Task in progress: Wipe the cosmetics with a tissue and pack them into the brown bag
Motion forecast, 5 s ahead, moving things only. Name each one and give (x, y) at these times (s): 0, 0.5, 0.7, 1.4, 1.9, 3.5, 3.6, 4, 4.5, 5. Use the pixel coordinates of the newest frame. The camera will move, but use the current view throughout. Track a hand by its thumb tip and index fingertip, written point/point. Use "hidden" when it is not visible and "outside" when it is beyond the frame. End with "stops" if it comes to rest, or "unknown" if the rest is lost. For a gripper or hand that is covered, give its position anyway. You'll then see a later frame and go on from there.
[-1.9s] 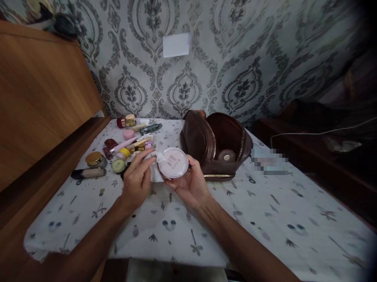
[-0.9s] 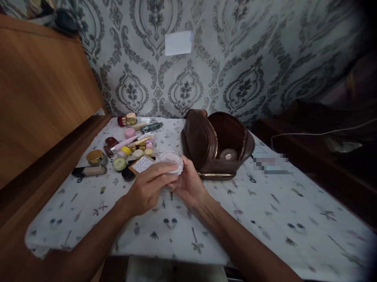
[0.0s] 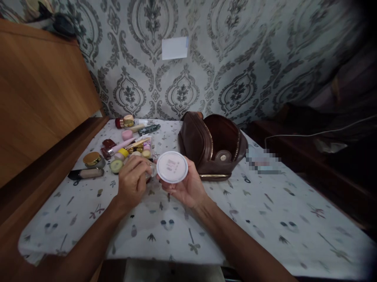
round white powder compact: (172, 167) (175, 166) (175, 165) (179, 165) (189, 156) hidden hidden hidden hidden hidden
left hand: (144, 165)/(152, 177) (145, 170)/(154, 171) (152, 169)/(154, 166) (150, 163)/(149, 164) (150, 163)/(148, 165) (149, 164)/(147, 164) stops
right hand: (178, 155)/(165, 161) (182, 154)/(167, 157) (183, 153)/(168, 158) (187, 151)/(171, 155) (202, 144)/(180, 145) (198, 136)/(198, 134) (199, 137)/(199, 135) (197, 131)/(197, 129) (197, 137)/(199, 136) (198, 130)/(199, 125)

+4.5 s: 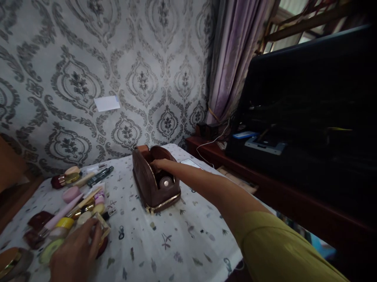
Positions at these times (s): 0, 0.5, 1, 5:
right hand: (147, 169)/(149, 167) (146, 163)/(146, 158) (146, 162)/(144, 158) unknown

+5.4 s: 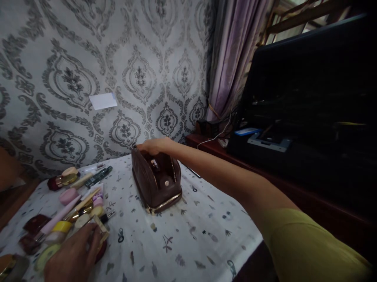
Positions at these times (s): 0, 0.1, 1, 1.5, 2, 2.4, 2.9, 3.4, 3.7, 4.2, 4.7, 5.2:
white tissue: hidden hidden (39, 257) (45, 275) (66, 263) (54, 271) outside outside outside (91, 264) outside (87, 264)
square glittery silver compact: (100, 228) (100, 228) (87, 236) (89, 223) (94, 217) (93, 219) (97, 216) stops
frosted jar with gold lid: (7, 267) (7, 267) (7, 267) (7, 267) (7, 267) (6, 265) (5, 263) (41, 231) (91, 228) (102, 232) (99, 252) (107, 257)
left hand: (95, 232)/(94, 228) (95, 231)/(95, 228) (4, 244)/(20, 237) (57, 232)/(64, 234) (75, 231)/(76, 241) (7, 248)/(11, 245) (14, 257)/outside (21, 237)/(25, 224) (85, 236)/(83, 212) (101, 241)/(102, 216) (71, 237)/(94, 236) (93, 227)/(98, 237)
right hand: (145, 153)/(143, 151) (143, 150)/(140, 150) (81, 264)/(80, 222) (87, 233)/(92, 214) (96, 227)/(97, 213) (98, 230)/(97, 226) (89, 259)/(89, 239) (85, 247)/(85, 237) (93, 232)/(93, 229) (104, 226)/(100, 231) (100, 236)/(89, 241) (102, 244)/(106, 247)

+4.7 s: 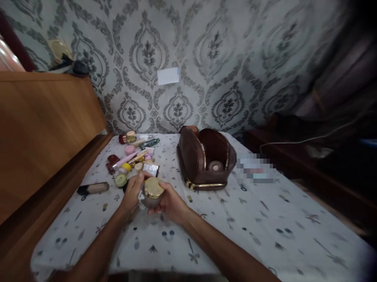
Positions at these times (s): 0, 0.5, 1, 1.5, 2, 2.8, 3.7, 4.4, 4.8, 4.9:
white tissue: (141, 200) (147, 193) hidden hidden hidden (127, 164) (139, 188) (136, 188) stops
frosted jar with gold lid: (153, 191) (161, 197) (154, 195) (153, 191) (153, 187) (163, 155) (164, 145) stops
red jar with copper lid: (123, 139) (123, 139) (123, 139) (123, 139) (123, 139) (134, 145) (145, 165) (143, 163) stops
left hand: (144, 172)/(153, 180) (153, 173)/(154, 182) (127, 142)/(126, 144) (130, 139)/(128, 135) (125, 140)/(122, 138) (135, 144)/(136, 139) (144, 166)/(143, 158) (142, 165)/(140, 155) stops
right hand: (158, 181)/(148, 181) (158, 187)/(158, 191) (156, 186)/(149, 188) unknown

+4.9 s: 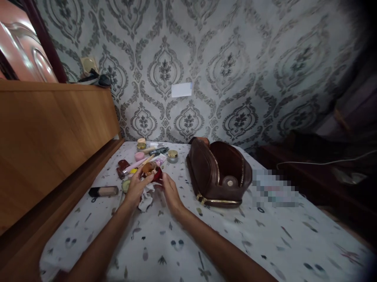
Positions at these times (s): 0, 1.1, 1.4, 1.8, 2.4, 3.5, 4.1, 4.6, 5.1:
white tissue: (146, 198) (165, 187) (171, 184) (162, 180) (171, 192) (166, 198) (162, 188) (159, 184) (167, 193)
red jar with copper lid: (153, 172) (177, 195) (173, 197) (167, 203) (177, 205) (177, 205) (172, 196) (172, 196) (178, 195)
left hand: (155, 173)/(151, 162) (177, 189)/(182, 184) (172, 185)/(176, 184) (164, 179)/(167, 181) (179, 197)/(174, 181) (174, 183)/(175, 182) (166, 178)/(165, 177) (163, 178)/(163, 178) (170, 184)/(168, 179)

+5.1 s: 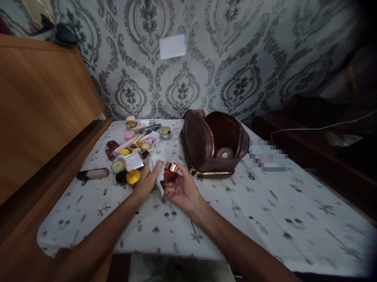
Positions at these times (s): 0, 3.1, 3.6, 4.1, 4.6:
red jar with copper lid: (170, 172) (164, 176) (168, 174) stops
right hand: (174, 161)/(168, 167) (166, 165)/(164, 170) (171, 165)/(166, 168) (166, 163)/(163, 170) (168, 165)/(165, 167)

